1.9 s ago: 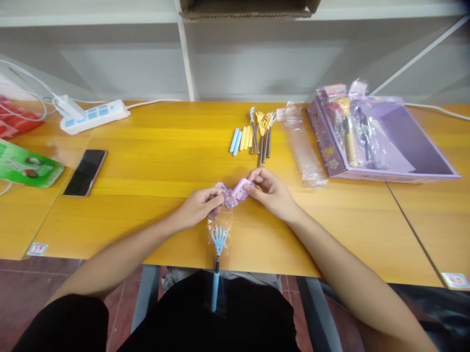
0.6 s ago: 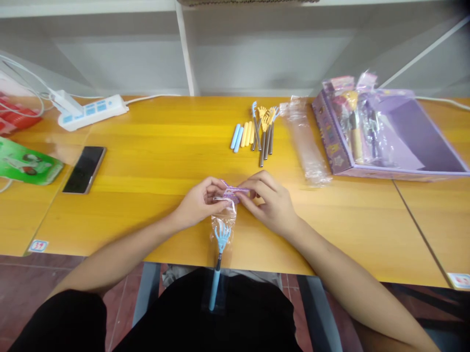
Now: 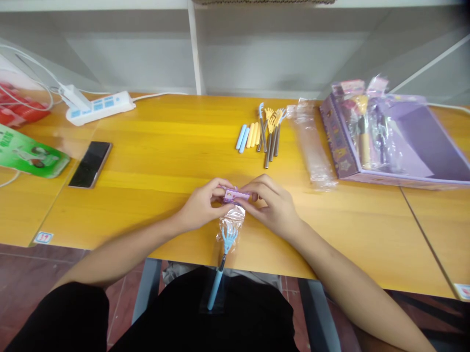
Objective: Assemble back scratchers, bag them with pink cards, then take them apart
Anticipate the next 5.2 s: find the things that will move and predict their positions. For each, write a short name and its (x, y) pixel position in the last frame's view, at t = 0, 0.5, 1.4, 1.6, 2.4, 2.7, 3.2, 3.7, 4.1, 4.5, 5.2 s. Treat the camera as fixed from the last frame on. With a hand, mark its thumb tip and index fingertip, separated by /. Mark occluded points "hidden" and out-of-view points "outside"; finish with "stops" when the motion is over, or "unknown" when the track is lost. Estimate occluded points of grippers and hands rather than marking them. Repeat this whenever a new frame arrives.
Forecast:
bagged blue back scratcher: (224, 257) (224, 256) (224, 256) (225, 255) (225, 256) (224, 256) (232, 203) (345, 115) (373, 125) (376, 125) (382, 133)
pink header card: (237, 196) (235, 205) (236, 208) (235, 209) (236, 208) (237, 208) (199, 163) (377, 26) (372, 87) stops
left hand: (236, 207)/(234, 191) (233, 204)/(233, 188) (232, 210)/(233, 190) (230, 211)/(235, 204) (233, 214)/(233, 202) (237, 227)/(234, 198) (223, 176)/(206, 167) (219, 176)/(214, 172) (224, 181)/(220, 181) (226, 183)/(221, 183) (241, 134)/(234, 136)
right hand: (239, 200)/(238, 193) (246, 197)/(238, 198) (256, 192)/(244, 192) (247, 194)/(240, 188) (238, 216)/(232, 202) (240, 219)/(229, 198) (234, 221)/(236, 210) (331, 133)/(344, 125) (382, 129)/(382, 130) (391, 133)/(384, 127) (262, 134)/(267, 139)

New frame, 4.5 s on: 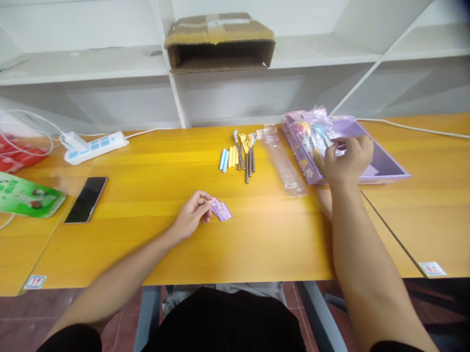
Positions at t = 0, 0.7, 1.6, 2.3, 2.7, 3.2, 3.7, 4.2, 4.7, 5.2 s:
light blue handle sleeve: (222, 159) (224, 157) (209, 202) (216, 207) (217, 209) (218, 209) (220, 213) (215, 205) (218, 210) (220, 212)
telescopic rod with blue claw: (239, 151) (242, 150) (264, 187) (263, 198) (262, 199) (263, 200) (265, 203) (258, 193) (258, 197) (253, 202)
left hand: (214, 202)/(210, 202) (224, 158)/(219, 160) (206, 207)/(208, 208) (209, 212)/(213, 204) (211, 213)/(214, 206) (211, 214)/(216, 208) (213, 218)/(216, 213) (210, 209)/(209, 205) (213, 215)/(215, 211) (215, 216)/(216, 214)
right hand: (336, 147)/(330, 143) (241, 157)/(247, 159) (246, 188)/(244, 187) (256, 189)/(252, 201) (256, 191)/(255, 205) (255, 191)/(254, 206) (253, 198)/(251, 205) (286, 168)/(265, 185) (280, 172)/(263, 188) (268, 183)/(250, 198)

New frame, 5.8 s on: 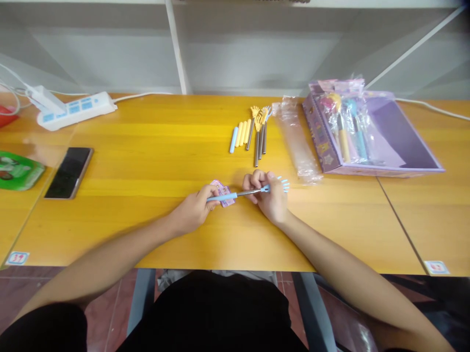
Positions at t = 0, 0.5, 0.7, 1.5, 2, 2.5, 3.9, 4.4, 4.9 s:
telescopic rod with blue claw: (258, 191) (257, 191) (260, 186) (234, 207) (242, 210) (265, 222) (243, 247) (244, 243) (255, 234)
left hand: (217, 201)/(218, 199) (217, 201)/(218, 199) (219, 197)/(219, 195) (214, 213)/(227, 205) (181, 218)/(199, 211) (142, 221)/(158, 216) (221, 251)/(221, 242) (218, 250)/(222, 241) (189, 240)/(209, 231)
right hand: (270, 169)/(260, 190) (266, 170)/(257, 191) (262, 170)/(251, 185) (251, 209)/(245, 207) (286, 212)/(276, 210) (358, 227)/(348, 218) (270, 246)/(260, 232) (263, 243)/(265, 249) (296, 237)/(292, 232)

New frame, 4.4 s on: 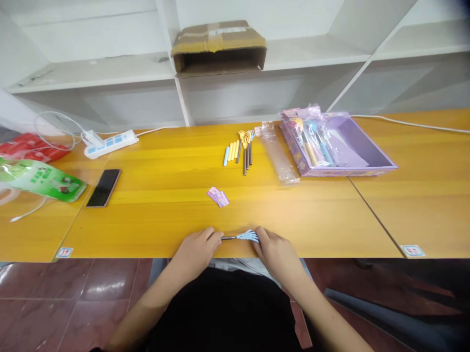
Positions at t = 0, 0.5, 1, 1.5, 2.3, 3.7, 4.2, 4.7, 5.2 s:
light blue handle sleeve: hidden hidden hidden (161, 231) (216, 235) hidden (165, 246) hidden hidden
telescopic rod with blue claw: (239, 237) (248, 228) (270, 234) (264, 230) (240, 234) (252, 226) (278, 241) (271, 235) (261, 234)
left hand: (218, 242)/(222, 236) (195, 235)/(211, 227) (162, 232)/(173, 229) (163, 233)/(166, 229) (217, 239)/(217, 234) (179, 235)/(197, 229) (157, 246)/(176, 242) (163, 241)/(174, 235) (168, 243)/(182, 239)
right hand: (256, 236)/(258, 241) (283, 229)/(281, 227) (364, 236)/(360, 235) (351, 229)/(351, 234) (256, 234)/(257, 234) (302, 225)/(300, 225) (379, 238)/(374, 238) (361, 235)/(363, 240) (332, 228)/(338, 236)

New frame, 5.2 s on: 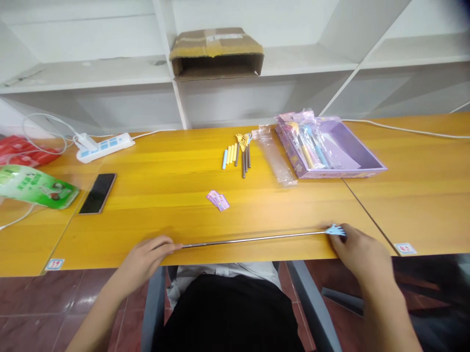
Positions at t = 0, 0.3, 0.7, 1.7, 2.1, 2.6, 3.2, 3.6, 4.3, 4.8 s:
light blue handle sleeve: hidden hidden hidden (187, 175) (202, 184) (216, 199) (226, 187) hidden hidden (218, 185)
telescopic rod with blue claw: (263, 238) (247, 234) (238, 236) (188, 156) (206, 163) (228, 174) (249, 165) (218, 188) (214, 189) (188, 172)
clear plastic sleeve bag: hidden hidden hidden (275, 158) (264, 142) (207, 173) (187, 166) (163, 164) (184, 163) (168, 164)
left hand: (168, 250)/(183, 245) (198, 246)/(211, 241) (207, 245)/(219, 242) (190, 181)/(188, 178) (208, 189)/(208, 188) (227, 207)/(225, 210) (221, 198)/(218, 201) (194, 175)/(192, 182) (211, 186)/(209, 186) (186, 170)/(185, 175)
right hand: (330, 230)/(337, 237) (277, 225)/(284, 231) (255, 229)/(262, 236) (283, 168)/(292, 165) (267, 159)/(269, 160) (227, 185)/(228, 193) (237, 175)/(237, 177) (231, 196)/(230, 204) (224, 198)/(220, 184) (232, 190)/(225, 188)

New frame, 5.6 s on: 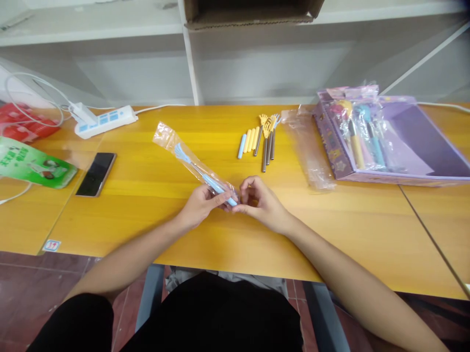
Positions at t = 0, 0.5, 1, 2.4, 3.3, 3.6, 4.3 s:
light blue handle sleeve: (220, 192) (215, 184) (213, 183) (223, 193) (227, 193) (229, 197) (239, 253)
telescopic rod with blue claw: (189, 161) (189, 151) (194, 159) (199, 152) (210, 153) (214, 156) (233, 203)
clear plastic sleeve bag: (195, 166) (198, 162) (206, 174) (204, 160) (214, 162) (217, 166) (237, 230)
left hand: (231, 194)/(233, 195) (229, 189)/(225, 186) (225, 185)/(224, 188) (238, 209)/(237, 199) (234, 207)/(236, 203) (235, 210)/(235, 206) (226, 188)/(222, 192)
right hand: (231, 210)/(243, 193) (246, 193)/(236, 179) (237, 205)/(233, 195) (236, 199)/(241, 189) (239, 197)/(239, 200) (238, 203)/(239, 199) (230, 221)/(230, 223)

